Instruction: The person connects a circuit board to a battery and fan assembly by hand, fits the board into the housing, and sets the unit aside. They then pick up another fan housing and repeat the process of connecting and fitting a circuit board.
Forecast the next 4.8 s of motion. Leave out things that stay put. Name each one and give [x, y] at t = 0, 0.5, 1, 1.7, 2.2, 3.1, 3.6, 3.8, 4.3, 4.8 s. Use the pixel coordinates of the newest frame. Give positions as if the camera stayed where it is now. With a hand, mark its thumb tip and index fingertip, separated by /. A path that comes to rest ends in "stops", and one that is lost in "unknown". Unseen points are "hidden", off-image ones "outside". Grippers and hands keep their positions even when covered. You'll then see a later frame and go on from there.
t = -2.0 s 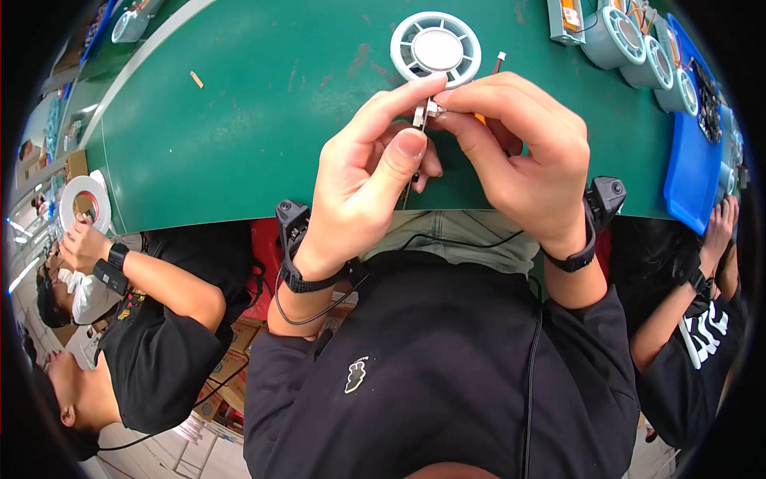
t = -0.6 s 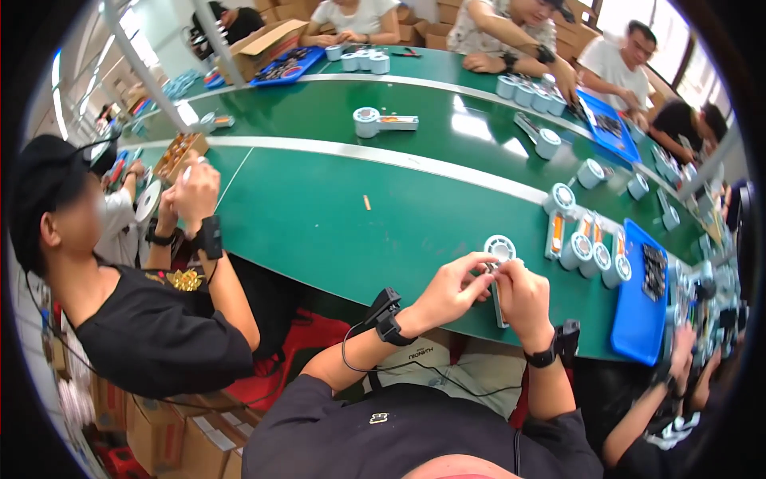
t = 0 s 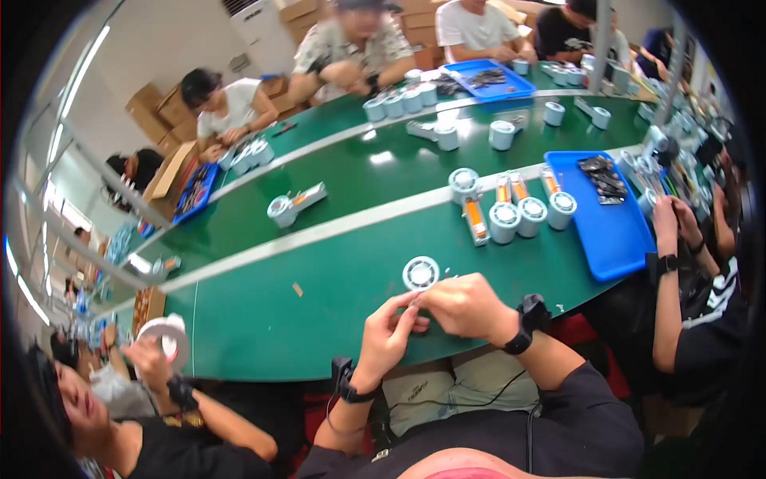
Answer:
black circuit board: [423, 295] [422, 298] [420, 317] [430, 327] [408, 314] [414, 300] [418, 305] [418, 304] [426, 304] [420, 304]
left hand: [415, 310]/[422, 293] [426, 305]/[425, 283] [424, 325]/[427, 305] [438, 335]/[438, 320] [421, 314]/[416, 290] [416, 307]/[415, 281] [425, 313]/[420, 289] [423, 312]/[420, 289] [426, 314]/[427, 293] [419, 310]/[421, 289]
right hand: [427, 306]/[430, 304] [437, 294]/[436, 289] [434, 309]/[437, 303] [440, 313]/[452, 301] [444, 288]/[460, 279] [433, 293]/[424, 286] [434, 294]/[425, 287] stops

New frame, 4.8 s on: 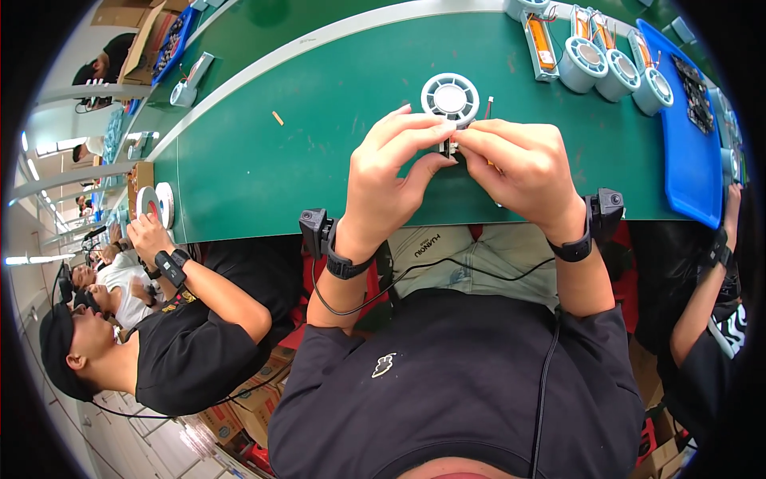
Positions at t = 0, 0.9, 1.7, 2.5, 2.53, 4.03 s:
black circuit board: [445, 147] hidden [423, 131] [424, 115] [423, 115] [513, 151]
left hand: [443, 155]/[450, 126] [452, 155]/[450, 131] [433, 170]/[441, 143] [444, 157]/[451, 136] [444, 156]/[451, 136] [478, 168]/[480, 117]
right hand: [473, 142]/[461, 132] [454, 155]/[452, 138] [463, 146]/[455, 135] [460, 150]/[458, 142] [461, 149]/[457, 140] [487, 164]/[493, 156]

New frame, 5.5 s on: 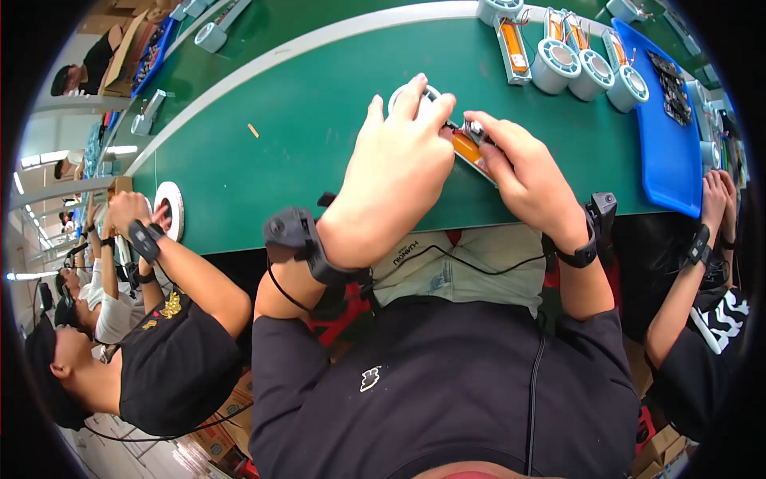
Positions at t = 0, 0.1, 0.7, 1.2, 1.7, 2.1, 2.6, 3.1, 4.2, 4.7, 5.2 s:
light blue fan housing with battery: [452, 132] [456, 134] [445, 124] [455, 137] outside outside outside outside hidden hidden hidden
black circuit board: [478, 133] [487, 143] [479, 137] [478, 146] outside outside outside outside hidden hidden hidden
light blue fan housing with battery: [146, 116] [146, 116] [146, 116] [146, 116] [146, 116] [174, 89] [453, 104] [473, 106] stops
black circuit board: hidden hidden hidden hidden hidden hidden hidden hidden [414, 118] [438, 124] [444, 123]
left hand: [435, 141]/[440, 133] [435, 137]/[438, 130] [435, 141]/[436, 134] [429, 125]/[435, 127] outside [183, 81]/[182, 68] [455, 182]/[489, 176] [430, 213]/[451, 200] [413, 116]/[425, 92] [443, 127]/[449, 104] [433, 127]/[449, 108]
right hand: [487, 146]/[471, 116] [486, 144]/[473, 112] [480, 142]/[466, 115] [498, 158]/[483, 131] [512, 171]/[506, 147] [478, 176]/[481, 159] [629, 84]/[631, 76] [667, 105]/[670, 97] [475, 156]/[461, 128] [463, 130]/[464, 119] [468, 120]/[460, 101]

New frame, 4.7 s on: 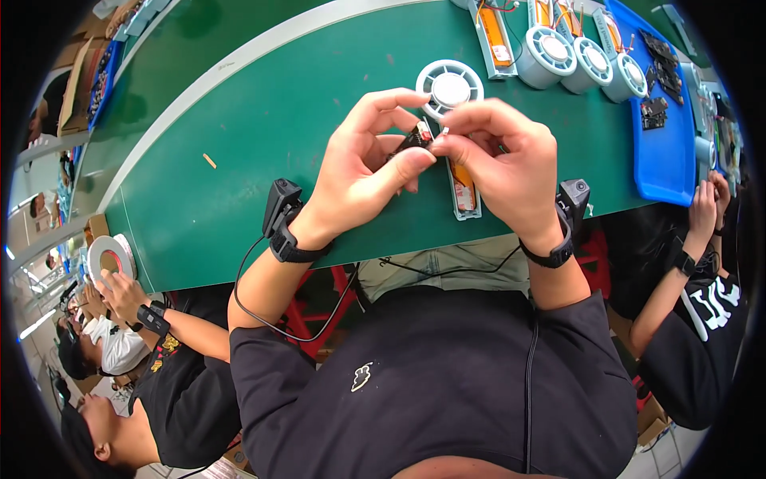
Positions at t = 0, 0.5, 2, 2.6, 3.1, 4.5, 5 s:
black circuit board: [414, 140] [422, 137] [405, 127] [426, 143] hidden [453, 132] [420, 149]
left hand: [421, 145]/[426, 113] [409, 145]/[426, 119] [408, 143]/[414, 96] [421, 156]/[429, 118] [453, 152]/[459, 129] [438, 147]/[445, 125] [415, 159]/[435, 132]
right hand: [444, 142]/[444, 129] [449, 129]/[439, 111] [468, 133]/[458, 111] [453, 139]/[442, 126] [486, 132]/[468, 116] [495, 120]/[496, 115] [460, 159]/[445, 122]

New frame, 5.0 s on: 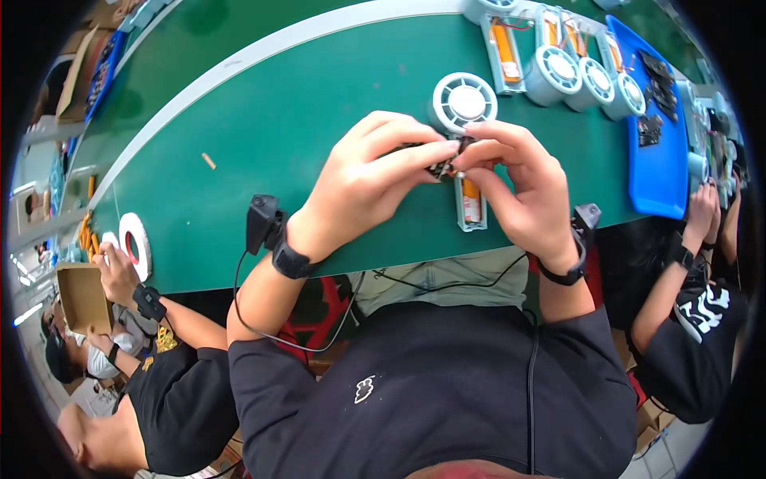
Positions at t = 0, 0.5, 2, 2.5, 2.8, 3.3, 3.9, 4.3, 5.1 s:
light blue fan housing with battery: [466, 132] [466, 132] [466, 132] [466, 132] [494, 156] [461, 142] [476, 133] [477, 125] [465, 119]
black circuit board: [438, 163] [454, 164] [451, 131] [527, 197] [548, 167] [518, 172] [526, 170] [504, 154] [512, 145]
left hand: [430, 173]/[457, 147] [438, 176]/[464, 147] [452, 176]/[471, 155] [477, 184]/[498, 149] [499, 166]/[508, 156] [453, 154]/[461, 148] [449, 149]/[469, 141] [460, 152]/[474, 139] [429, 110]/[433, 113]
right hand: [475, 175]/[466, 138] [484, 164]/[479, 151] [490, 176]/[486, 135] [501, 201]/[504, 199] [533, 164]/[545, 152] [488, 180]/[492, 145] [499, 168]/[505, 143] [502, 164]/[506, 140] [510, 167]/[506, 134]

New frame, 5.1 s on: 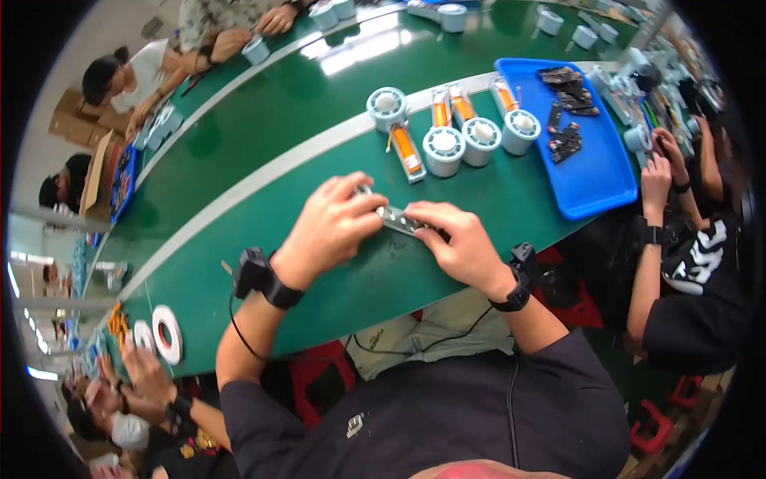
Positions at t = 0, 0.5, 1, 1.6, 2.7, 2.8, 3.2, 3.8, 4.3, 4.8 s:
light blue fan housing with battery: [385, 213] [258, 117] [263, 98] stops
black circuit board: [405, 222] [362, 168] [290, 82] stops
light blue fan housing with battery: [395, 128] [398, 131] [370, 200] [355, 195] stops
black circuit board: hidden hidden hidden hidden [344, 209] [345, 209] [349, 214] [351, 223] [354, 231] [360, 227]
left hand: [359, 216]/[361, 217] [285, 103]/[280, 100] unknown
right hand: [427, 236]/[414, 213] [382, 119]/[380, 93] [382, 200]/[390, 171] [539, 141]/[554, 129] [389, 236]/[374, 227] [392, 236]/[380, 228] [363, 217]/[353, 212] [363, 217]/[363, 213] [363, 223]/[370, 220] [364, 225]/[376, 221]

